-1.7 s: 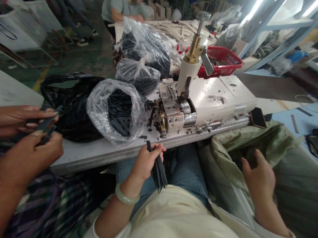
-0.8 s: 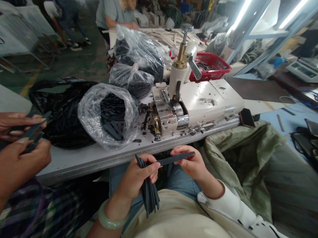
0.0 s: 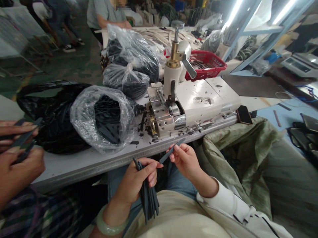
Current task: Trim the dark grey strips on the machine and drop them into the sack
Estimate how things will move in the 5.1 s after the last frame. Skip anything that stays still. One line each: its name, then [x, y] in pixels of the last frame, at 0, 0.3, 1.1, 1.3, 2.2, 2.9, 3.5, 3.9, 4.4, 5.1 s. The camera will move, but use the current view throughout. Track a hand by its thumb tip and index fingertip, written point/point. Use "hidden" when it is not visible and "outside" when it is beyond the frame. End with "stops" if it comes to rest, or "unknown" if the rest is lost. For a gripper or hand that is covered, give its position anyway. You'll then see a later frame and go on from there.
bundle of dark grey strips: [148, 192] [147, 194] [147, 189] [146, 183] [143, 185] [152, 197] [154, 191] stops
dark grey strip: [170, 152] [171, 156] [172, 131] [170, 120] [231, 136] hidden hidden hidden hidden hidden
left hand: [158, 163]/[161, 168] [161, 164]/[164, 170] [158, 162]/[163, 161] [156, 160]/[160, 159] [154, 158]/[158, 157] [162, 164]/[168, 178] [168, 168]/[163, 175] [167, 172]/[164, 175] [167, 167]/[165, 173] [167, 169]/[164, 175]
right hand: [175, 147]/[172, 150] [175, 152]/[172, 153] [171, 132]/[169, 139] [169, 118]/[169, 127] [233, 134]/[225, 137] [159, 208]/[151, 210] [179, 160]/[173, 153] [179, 157]/[173, 153] [178, 155]/[173, 150] [167, 150]/[165, 157]

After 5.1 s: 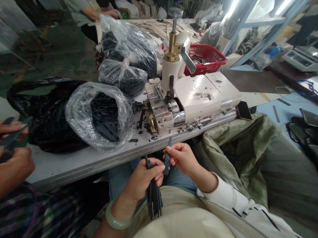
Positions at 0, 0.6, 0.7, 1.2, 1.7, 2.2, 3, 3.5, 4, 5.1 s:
bundle of dark grey strips: [153, 190] [152, 190] [152, 188] [150, 186] [150, 187] [158, 198] [153, 197] [152, 183] [152, 182] [149, 178]
dark grey strip: [168, 156] [170, 146] [170, 134] [172, 115] [241, 133] hidden hidden hidden hidden hidden
dark grey strip: hidden hidden hidden hidden hidden hidden [177, 142] [167, 152] [167, 151] [171, 117]
left hand: [166, 166]/[164, 172] [165, 162]/[166, 169] [165, 161]/[167, 168] [161, 159]/[164, 165] [153, 153]/[165, 165] [174, 170]/[169, 175] [165, 164]/[166, 172] [157, 156]/[154, 156] [156, 155]/[150, 159] [152, 149]/[153, 153]
right hand: [166, 148]/[164, 155] [168, 137]/[164, 143] [169, 130]/[165, 136] [170, 111]/[171, 119] [239, 134]/[235, 136] [153, 162]/[154, 167] [186, 136]/[188, 142] [180, 147]/[180, 148] [187, 144]/[175, 146] [171, 119]/[171, 127]

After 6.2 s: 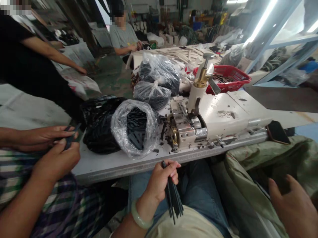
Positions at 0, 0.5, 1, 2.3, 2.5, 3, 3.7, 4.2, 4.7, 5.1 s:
bundle of dark grey strips: [172, 194] hidden hidden [167, 184] [163, 183] [162, 183] [171, 195] [165, 214] [163, 201] [164, 203]
dark grey strip: hidden hidden [184, 174] [179, 166] [193, 143] [195, 130] hidden hidden hidden hidden
left hand: [184, 166]/[184, 171] [93, 164]/[84, 176] unknown

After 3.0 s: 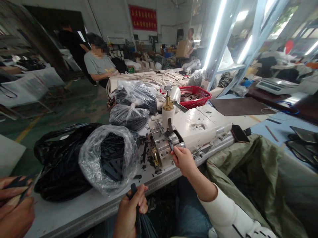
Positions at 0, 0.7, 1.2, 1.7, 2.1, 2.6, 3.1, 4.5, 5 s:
bundle of dark grey strips: [142, 218] [152, 230] outside outside outside outside outside [149, 234] [149, 221]
dark grey strip: hidden hidden [158, 197] [162, 191] [161, 202] [159, 206] [159, 186] hidden hidden
left hand: [146, 186]/[146, 189] [163, 193]/[161, 199] [161, 210]/[162, 215] [149, 200]/[149, 198] [154, 204]/[156, 199] [149, 198]/[145, 207] [153, 195]/[152, 203] [143, 183]/[161, 193] [127, 194]/[149, 185]
right hand: [173, 146]/[173, 154] [239, 171]/[242, 167] [167, 183]/[170, 187] [176, 180]/[177, 188] [167, 198]/[162, 200] [165, 201]/[158, 206] [162, 184]/[163, 195] [240, 172]/[244, 168] outside

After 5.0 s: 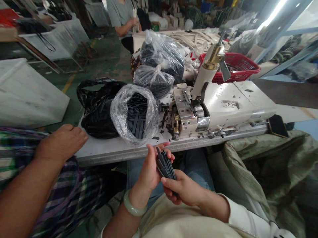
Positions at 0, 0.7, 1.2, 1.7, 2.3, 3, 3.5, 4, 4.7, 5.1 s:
bundle of dark grey strips: [166, 169] [162, 167] [145, 159] [149, 163] [157, 156] [157, 153] [156, 155] [168, 160] [162, 165] [144, 165]
dark grey strip: hidden hidden [162, 147] [164, 162] [173, 161] [199, 117] hidden hidden hidden hidden
left hand: [151, 144]/[169, 144] [170, 160]/[173, 158] [153, 148]/[152, 146] [161, 153]/[155, 162] [168, 149]/[163, 158] [168, 145]/[165, 147] [167, 146]/[164, 148] [176, 155]/[180, 150] [170, 159]/[171, 154] [156, 156]/[155, 156]
right hand: [162, 180]/[167, 188] [170, 172]/[169, 180] [165, 153]/[161, 161] [173, 159]/[163, 175] [172, 158]/[168, 165] [201, 116]/[199, 124] unknown

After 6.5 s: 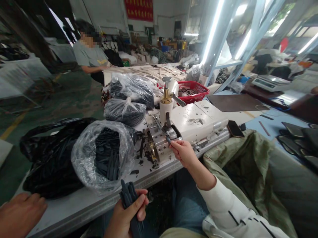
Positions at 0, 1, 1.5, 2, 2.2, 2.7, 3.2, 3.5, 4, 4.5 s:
bundle of dark grey strips: [132, 208] [145, 210] [147, 222] [144, 217] [136, 217] [149, 215] [148, 209] [146, 206] [146, 205] [155, 211]
dark grey strip: hidden hidden hidden [160, 200] [164, 200] [164, 198] [166, 164] [171, 141] [172, 139] hidden
left hand: [148, 194]/[146, 192] [156, 198]/[159, 186] [157, 212]/[157, 204] [154, 202]/[155, 199] [149, 203]/[149, 203] [167, 203]/[161, 204] [162, 195]/[159, 200] [160, 192]/[156, 198] [160, 192]/[156, 198] [163, 204]/[170, 189]

